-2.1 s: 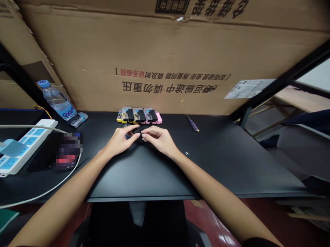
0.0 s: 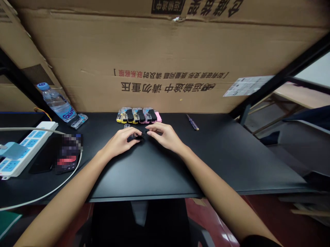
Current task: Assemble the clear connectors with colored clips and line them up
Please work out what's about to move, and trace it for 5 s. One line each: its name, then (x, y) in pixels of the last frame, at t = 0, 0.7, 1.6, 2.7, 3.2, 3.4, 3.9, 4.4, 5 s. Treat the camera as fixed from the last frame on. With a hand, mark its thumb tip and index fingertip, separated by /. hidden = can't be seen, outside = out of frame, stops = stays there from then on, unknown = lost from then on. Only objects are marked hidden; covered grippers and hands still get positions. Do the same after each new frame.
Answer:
black plastic housing: (136, 137) (139, 137) (148, 139) (150, 136) (152, 129) (153, 128) (157, 126) (153, 126) (143, 133)
clear connector shell with blue and red parts: (127, 126) (127, 126) (131, 135) (135, 139) (134, 137) (137, 137) (136, 132) stops
left hand: (140, 140)/(142, 136) (142, 141)/(142, 135) (132, 133)/(132, 135) (137, 144)/(138, 136) (140, 139)/(138, 136) (140, 140)/(135, 137) (137, 130)/(135, 136) (137, 128)/(135, 133) (138, 126)/(136, 128)
right hand: (148, 132)/(146, 131) (144, 136)/(143, 137) (148, 132)/(145, 134) (147, 141)/(144, 131) (151, 124)/(146, 125) (152, 121)/(148, 126) (148, 129)/(152, 126) (150, 130)/(150, 123) (142, 131)/(143, 137)

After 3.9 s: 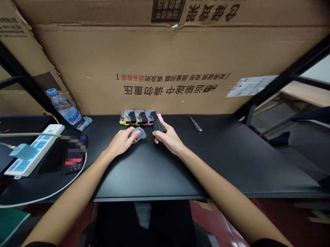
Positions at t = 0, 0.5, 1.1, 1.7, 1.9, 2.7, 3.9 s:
black plastic housing: (159, 128) (156, 128) (146, 135) (144, 136) (144, 136) (147, 128) (149, 111)
clear connector shell with blue and red parts: (139, 134) (138, 134) (139, 134) (138, 134) (138, 134) (141, 126) (141, 109)
left hand: (140, 132)/(138, 137) (139, 130)/(138, 135) (140, 128)/(138, 130) (142, 131)/(139, 132) (142, 133)/(139, 132) (138, 127)/(136, 127) (135, 132)/(139, 132)
right hand: (150, 131)/(154, 127) (152, 132)/(152, 125) (145, 133)/(145, 139) (144, 133)/(142, 136) (144, 133)/(141, 136) (149, 128)/(148, 129) (149, 115)/(148, 110)

